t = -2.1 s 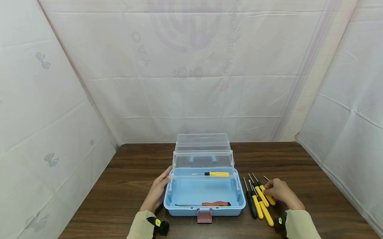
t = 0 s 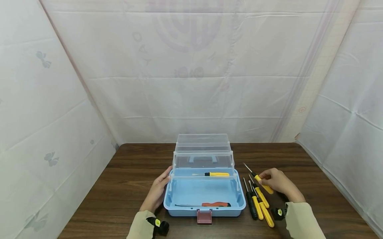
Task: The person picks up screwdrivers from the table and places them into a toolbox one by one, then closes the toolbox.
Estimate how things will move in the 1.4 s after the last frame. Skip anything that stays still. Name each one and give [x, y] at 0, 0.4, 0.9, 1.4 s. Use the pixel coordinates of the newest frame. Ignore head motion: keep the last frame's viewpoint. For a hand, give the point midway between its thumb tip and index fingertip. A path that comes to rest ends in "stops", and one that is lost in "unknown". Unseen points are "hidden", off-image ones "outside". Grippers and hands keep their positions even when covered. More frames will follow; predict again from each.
yellow screwdriver with black collar: [259, 179] [256, 176] [253, 173] [250, 171]
right hand: [256, 182] [254, 179] [252, 177] [246, 173]

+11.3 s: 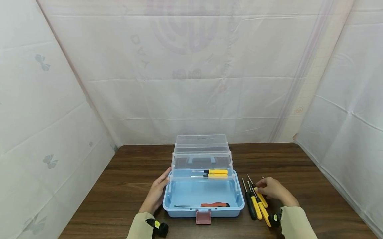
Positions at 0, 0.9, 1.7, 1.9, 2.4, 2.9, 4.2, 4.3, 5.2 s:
yellow screwdriver with black collar: [257, 191] [257, 191] [257, 190] [258, 190] [259, 191] [259, 190] [257, 182] [256, 182] [253, 178]
right hand: [253, 190] [254, 192] [255, 194] [255, 194] [256, 194] [256, 193] [254, 187] [254, 186] [250, 181]

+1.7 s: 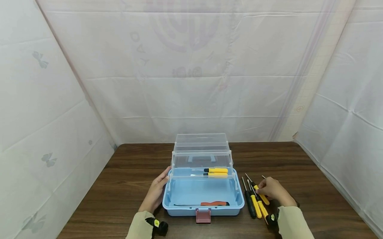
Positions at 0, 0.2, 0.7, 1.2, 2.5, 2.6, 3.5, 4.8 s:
yellow screwdriver with black collar: [257, 189] [258, 189] [258, 190] [259, 189] [257, 181] [256, 181] [253, 177] [248, 172]
right hand: [255, 193] [255, 193] [255, 193] [256, 192] [254, 186] [253, 185] [250, 180] [244, 175]

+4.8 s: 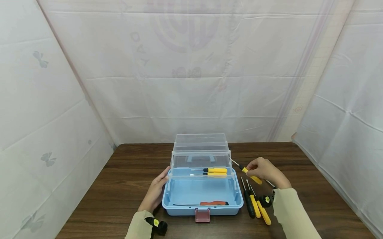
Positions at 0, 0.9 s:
yellow screwdriver with black collar: [247, 171] [236, 166]
right hand: [243, 174] [233, 169]

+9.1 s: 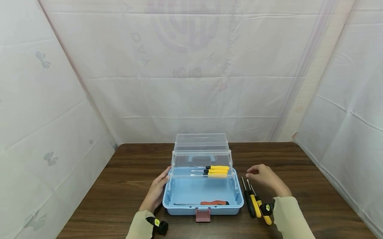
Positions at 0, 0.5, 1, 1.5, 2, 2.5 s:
right hand: [243, 176] [250, 183] [254, 191] [256, 197] [257, 201] [258, 204]

